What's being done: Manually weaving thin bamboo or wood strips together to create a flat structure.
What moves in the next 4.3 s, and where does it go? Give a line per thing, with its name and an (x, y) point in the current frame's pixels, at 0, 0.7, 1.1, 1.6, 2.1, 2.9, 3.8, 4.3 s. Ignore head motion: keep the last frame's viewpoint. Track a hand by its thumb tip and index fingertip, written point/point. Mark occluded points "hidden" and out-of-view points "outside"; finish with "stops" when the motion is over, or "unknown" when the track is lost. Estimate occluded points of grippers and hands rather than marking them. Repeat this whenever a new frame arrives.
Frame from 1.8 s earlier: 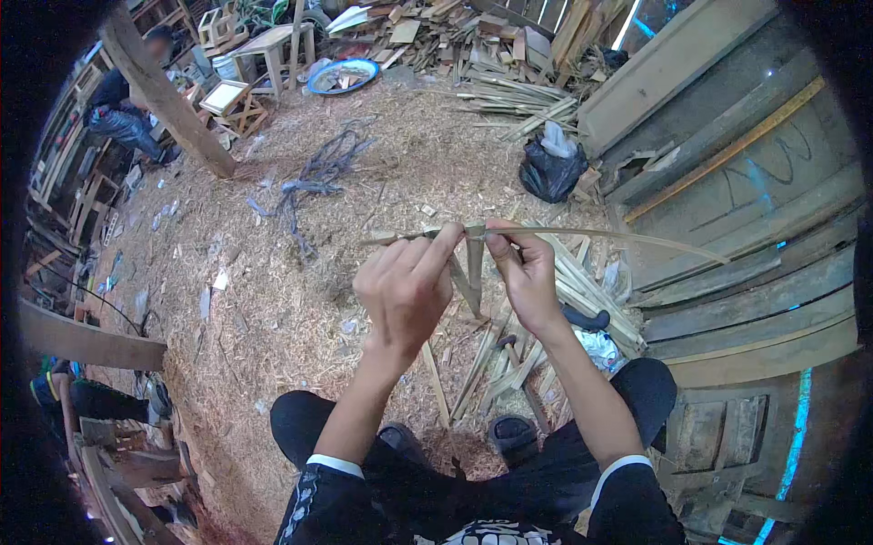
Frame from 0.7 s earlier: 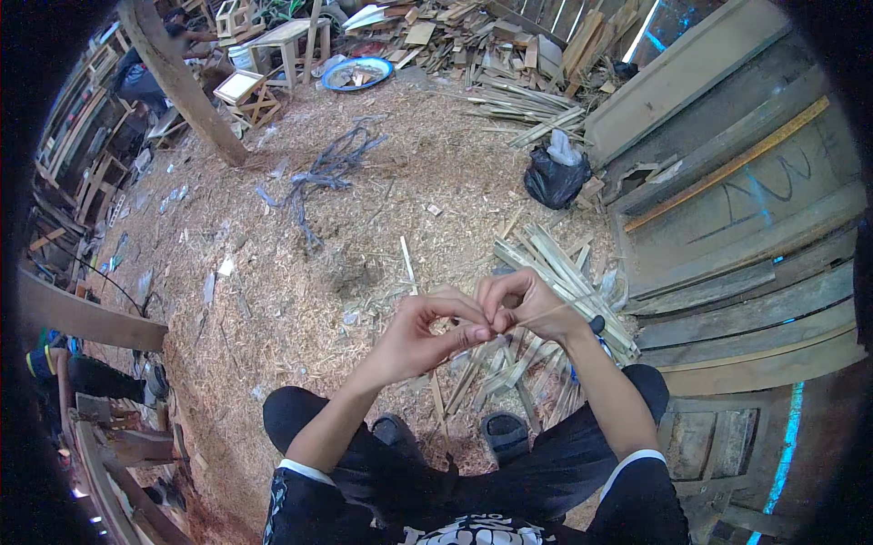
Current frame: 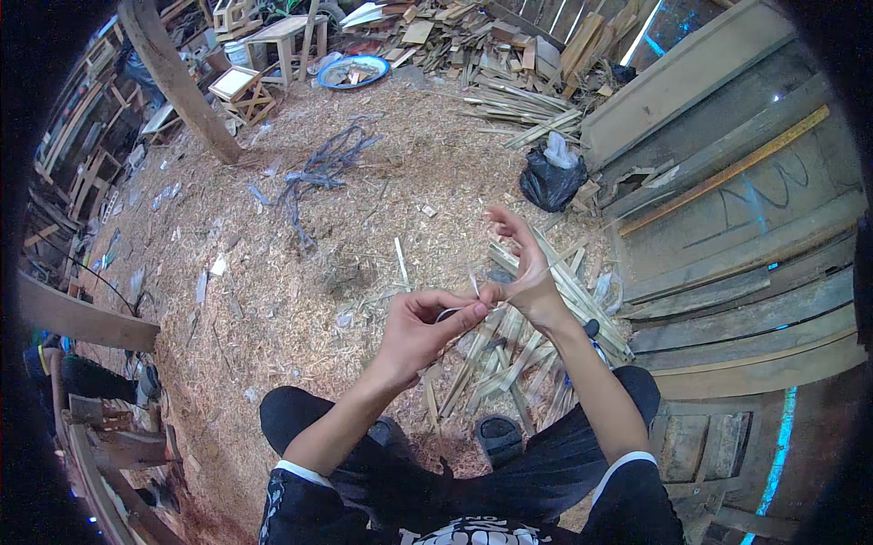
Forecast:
bamboo strip frame: (488, 311) (490, 301) (490, 289) (491, 312) (498, 353) (477, 352) (461, 357) (484, 340)
thin white plastic string: (473, 281) (472, 265) (474, 251) (475, 270) (492, 294) (481, 326) (483, 325) (475, 312)
left hand: (482, 314)/(487, 306) (479, 294)/(480, 290) (476, 275)/(476, 267) (476, 303)/(478, 297) (501, 339)/(503, 328) (484, 329)/(485, 315) (484, 317)/(485, 307) (464, 334)/(451, 326)
right hand: (471, 301)/(487, 221) (518, 310)/(519, 264) (496, 297)/(494, 278) (495, 324)/(495, 300) (515, 339)/(510, 332) (496, 333)/(486, 327) (481, 345)/(472, 349) (488, 302)/(474, 311)

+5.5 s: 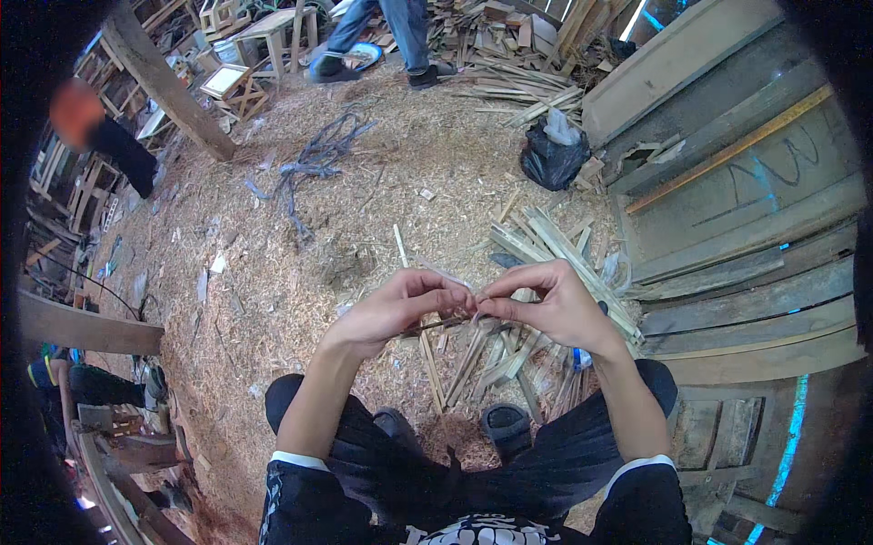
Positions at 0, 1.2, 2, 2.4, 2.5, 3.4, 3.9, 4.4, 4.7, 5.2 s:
bamboo strip frame: (453, 323) (461, 312) (466, 307) (464, 310) (464, 307) (469, 331) (458, 340) (458, 343) (463, 335) (463, 335)
thin white plastic string: (468, 292) (471, 261) (469, 258) (526, 239) (536, 224) (466, 289) (467, 297) (459, 295) (480, 282) (472, 268)
left hand: (461, 300)/(468, 306) (471, 290)/(476, 278) (430, 253)/(438, 257) (426, 257)/(425, 270) (423, 260)/(419, 274) (441, 297)/(446, 307) (454, 269)/(461, 273) (466, 267)/(473, 278) (471, 272)/(476, 282) (470, 277)/(476, 273)
right hand: (486, 309)/(479, 301) (484, 274)/(483, 263) (498, 258)/(496, 256) (533, 226)/(518, 234) (536, 223)/(521, 233) (483, 293)/(477, 291) (477, 319)/(473, 326) (474, 299)/(470, 317) (486, 288)/(476, 299) (489, 277)/(478, 303)

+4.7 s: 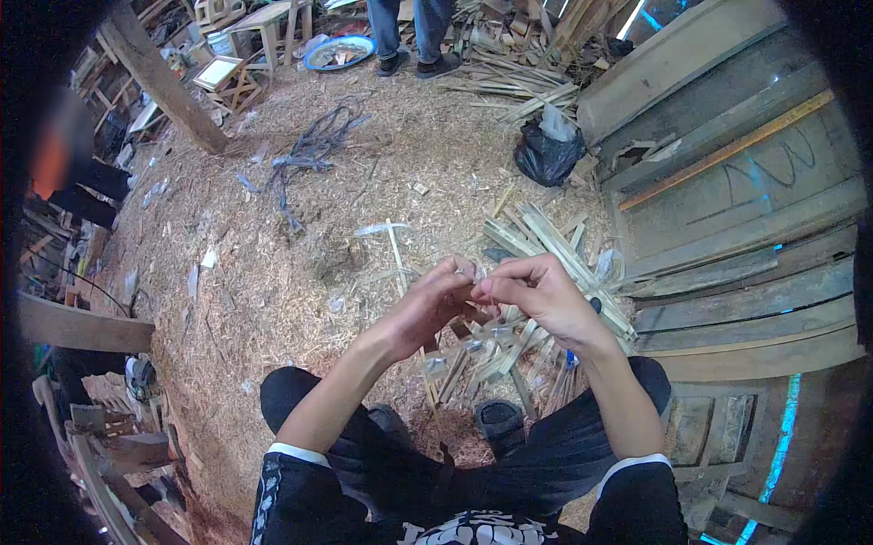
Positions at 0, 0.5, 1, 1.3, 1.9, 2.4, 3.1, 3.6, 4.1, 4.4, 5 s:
bamboo strip frame: (460, 331) (460, 332) (454, 321) (457, 319) (451, 321) (450, 323) (464, 302) (466, 301) (466, 297) (474, 308) (465, 307)
thin white plastic string: (477, 277) (470, 263) (477, 293) (485, 284) (473, 278) (477, 258) (480, 264) (485, 296) (479, 295) (491, 304) (480, 292)
left hand: (468, 267)/(473, 277) (467, 272)/(473, 268) (460, 279)/(458, 244) (455, 274)/(459, 243) (471, 277)/(483, 272) (451, 257)/(459, 266) (403, 234)/(414, 255) (387, 233)/(394, 258) (404, 251)/(397, 269) (455, 308)/(444, 300) (448, 335)/(420, 330)
right hand: (484, 283)/(473, 295) (487, 272)/(475, 299) (491, 292)/(486, 284) (493, 276)/(489, 267) (482, 274)/(479, 262) (490, 257)/(487, 250) (533, 231)/(527, 239) (522, 241)/(522, 253) (516, 250)/(517, 264) (495, 265)/(492, 269) (501, 280)/(490, 283)

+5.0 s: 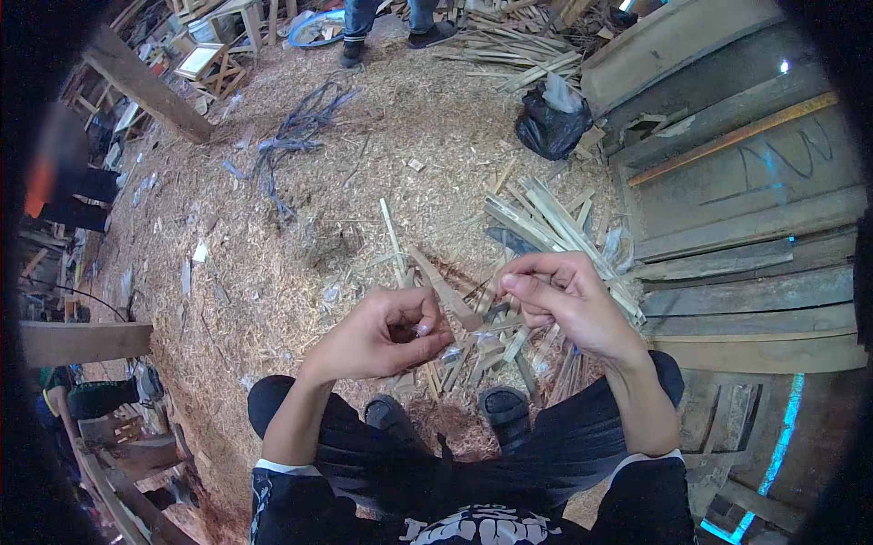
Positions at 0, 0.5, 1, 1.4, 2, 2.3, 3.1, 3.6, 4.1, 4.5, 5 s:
bamboo strip frame: (464, 311) (462, 307) (448, 293) (452, 251) (441, 198) (433, 202) (449, 222) (428, 212) (420, 205) (432, 205) (444, 203)
thin white plastic string: (480, 293) (476, 321) (469, 301) (455, 245) (361, 173) (300, 192) (265, 189) (297, 191) (291, 195) (310, 200) (321, 192)
left hand: (446, 341)/(414, 337) (444, 332)/(444, 326) (432, 317)/(429, 311) (416, 272)/(413, 247) (428, 203)/(425, 179) (419, 211)/(418, 188) (428, 248)/(435, 213) (409, 242)/(410, 200) (399, 235)/(399, 190) (405, 235)/(413, 191) (416, 232)/(427, 186)
right hand: (505, 281)/(492, 281) (503, 267)/(483, 270) (500, 246)/(485, 247) (487, 234)/(473, 216) (478, 193)/(468, 166) (484, 196)/(460, 165) (483, 223)/(472, 206) (431, 246)/(447, 218) (416, 233)/(433, 217) (424, 235)/(444, 221) (432, 235)/(455, 220)

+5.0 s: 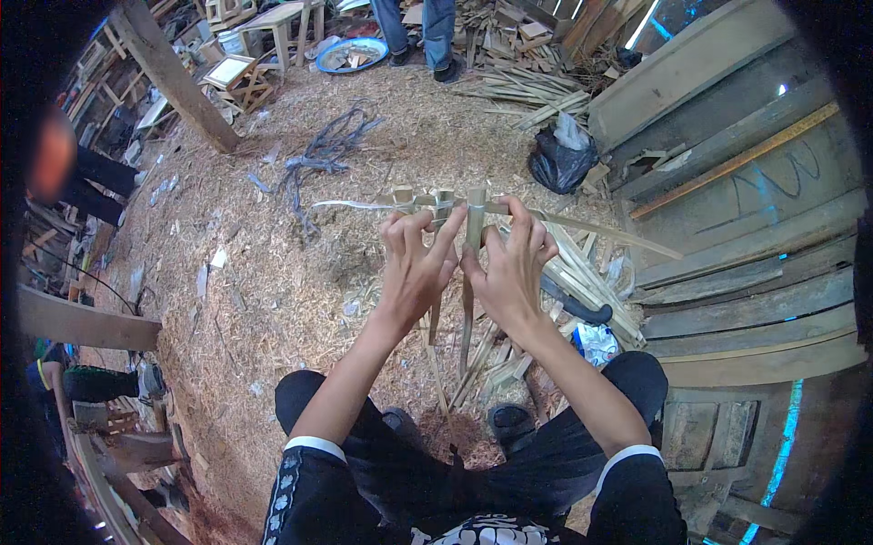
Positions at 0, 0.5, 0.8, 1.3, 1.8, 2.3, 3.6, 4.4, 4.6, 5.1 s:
thin white plastic string: (368, 206) (362, 202) (370, 206) (475, 205) (475, 208) (472, 205) (476, 215) (468, 213) (473, 237) (469, 236)
left hand: (448, 249)/(463, 208) (442, 249)/(453, 201) (446, 249)/(458, 204) (452, 239)/(456, 214) (446, 241)/(453, 222) (445, 243)/(451, 220) (444, 254)/(454, 224) (443, 252)/(451, 225) (458, 263)/(467, 247) (462, 262)/(464, 250)
right hand: (463, 252)/(483, 240) (462, 248)/(478, 232) (468, 250)/(481, 234) (482, 233)/(496, 215) (486, 224)/(498, 198) (499, 264)/(525, 239) (498, 266)/(504, 240) (474, 251)/(479, 249) (477, 265)/(480, 261) (476, 269)/(475, 262)

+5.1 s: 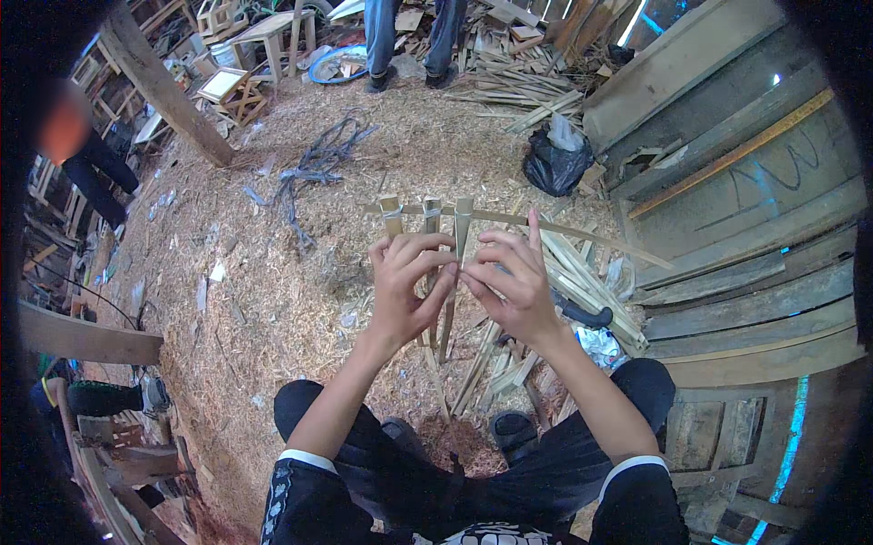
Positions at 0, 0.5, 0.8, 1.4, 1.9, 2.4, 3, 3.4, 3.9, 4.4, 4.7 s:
bamboo strip frame: (461, 232) (450, 232) (465, 237) (459, 245) (462, 262) (460, 274) (457, 284) (461, 288) (479, 301) (466, 286) (471, 279)
thin white plastic string: (458, 245) (457, 247) (466, 244) (471, 232) (476, 245) (471, 259) (463, 266) (465, 271) (470, 277) (464, 265) (467, 253)
left hand: (452, 272)/(453, 260) (460, 275)/(461, 266) (467, 284)/(470, 272) (436, 257)/(442, 235) (436, 260)/(437, 253) (442, 269)/(437, 269) (436, 267)/(431, 252) (446, 281)/(432, 254) (459, 293)/(458, 268) (455, 289)/(458, 254) (452, 266)/(449, 251)
right hand: (467, 279)/(465, 272) (464, 292)/(462, 288) (473, 264)/(484, 259) (484, 251)/(489, 245) (493, 247)/(498, 243) (488, 252)/(490, 244) (469, 266)/(469, 262) (469, 264)/(461, 267) (464, 280)/(456, 288) (466, 252)/(467, 260) (462, 243)/(461, 250)

